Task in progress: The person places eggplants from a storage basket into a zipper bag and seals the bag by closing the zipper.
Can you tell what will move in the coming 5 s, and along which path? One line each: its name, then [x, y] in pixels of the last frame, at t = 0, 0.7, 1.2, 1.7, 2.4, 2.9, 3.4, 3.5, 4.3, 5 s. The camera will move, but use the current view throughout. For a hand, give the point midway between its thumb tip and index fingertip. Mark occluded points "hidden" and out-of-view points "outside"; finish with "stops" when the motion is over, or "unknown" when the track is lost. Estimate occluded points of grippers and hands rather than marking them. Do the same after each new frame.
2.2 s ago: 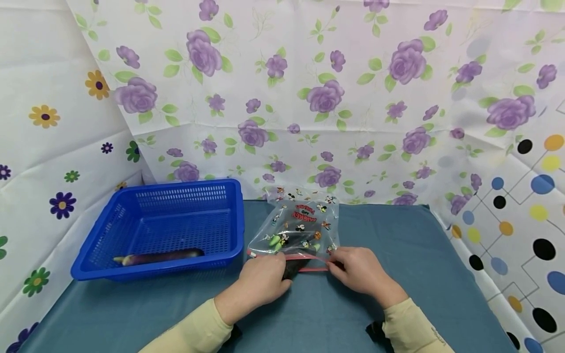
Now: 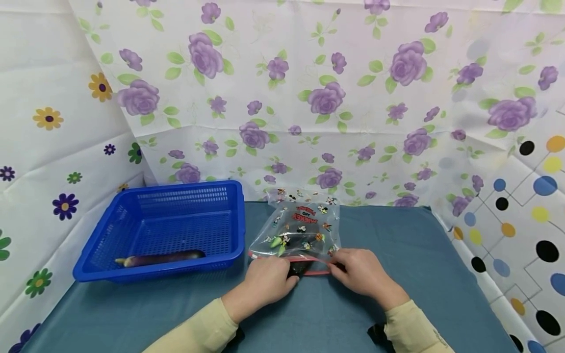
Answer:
dark purple eggplant: [298, 264] [300, 260] [301, 258] [301, 257] [304, 255] stops
left hand: [287, 276] [291, 275] [293, 273] [293, 272] [296, 270] [296, 270] [295, 271] [295, 270] [284, 240] [261, 223]

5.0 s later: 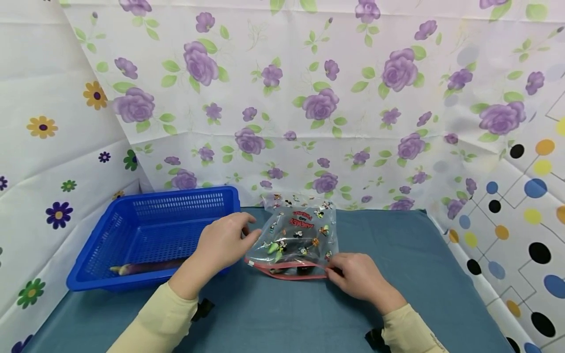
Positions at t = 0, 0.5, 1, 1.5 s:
left hand: [257, 228] [238, 224] [220, 225] [213, 228]

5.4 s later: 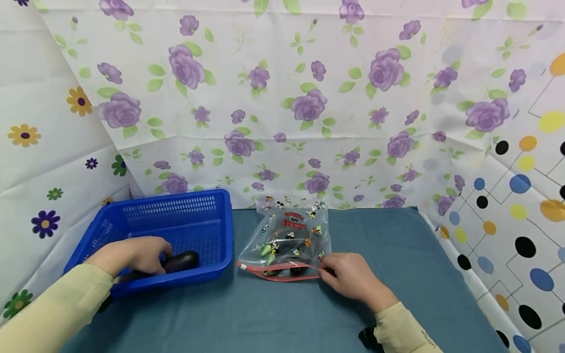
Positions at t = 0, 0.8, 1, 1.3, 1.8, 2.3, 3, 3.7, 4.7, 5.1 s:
long purple eggplant with pale stem: hidden [167, 256] [169, 255] [172, 252] [182, 246] [188, 236] [204, 225] [215, 217] [247, 236] [256, 242]

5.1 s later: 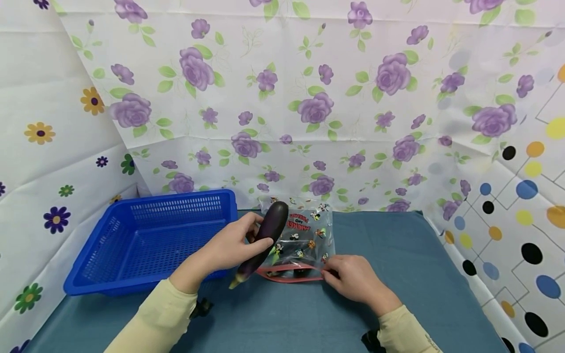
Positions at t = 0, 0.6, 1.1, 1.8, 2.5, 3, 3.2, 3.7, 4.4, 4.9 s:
long purple eggplant with pale stem: [262, 242] [272, 253] [276, 263] [276, 270] [275, 278] [274, 282] [274, 284] [277, 284] [283, 286] [285, 285]
left hand: [267, 232] [277, 243] [283, 254] [284, 264] [285, 273] [286, 279] [286, 280] [289, 280] [293, 282] [288, 285]

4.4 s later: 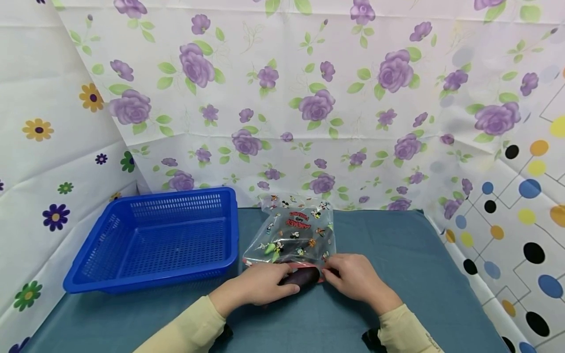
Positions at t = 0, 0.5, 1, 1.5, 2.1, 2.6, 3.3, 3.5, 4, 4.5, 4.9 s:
long purple eggplant with pale stem: [283, 284] [285, 283] [286, 281] [288, 279] [294, 270] [295, 268] [301, 261] [303, 258] [308, 252] [309, 250] [311, 249]
left hand: [294, 280] [288, 284] [283, 286] [284, 284] [284, 281] [283, 280] [279, 282] [283, 279] [288, 278] [286, 279] [292, 278]

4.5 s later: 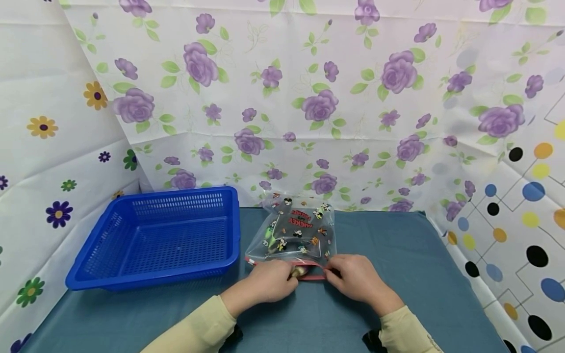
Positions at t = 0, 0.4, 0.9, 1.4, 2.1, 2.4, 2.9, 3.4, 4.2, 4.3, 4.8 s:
clear printed zipper bag: [296, 237] [296, 237] [297, 237] [296, 237] [296, 237] [297, 236] [299, 237] [302, 239] [305, 241] stops
long purple eggplant with pale stem: [311, 250] [312, 249] [315, 246] [316, 245] [318, 244] [318, 243] [321, 243] [324, 243] [328, 243] stops
left hand: [287, 279] [293, 278] [296, 277] [296, 276] [295, 276] [296, 277] [280, 273] [275, 269] [269, 264] stops
right hand: [321, 270] [321, 270] [320, 270] [320, 270] [321, 270] [322, 269] [328, 266] [333, 263] [341, 257] stops

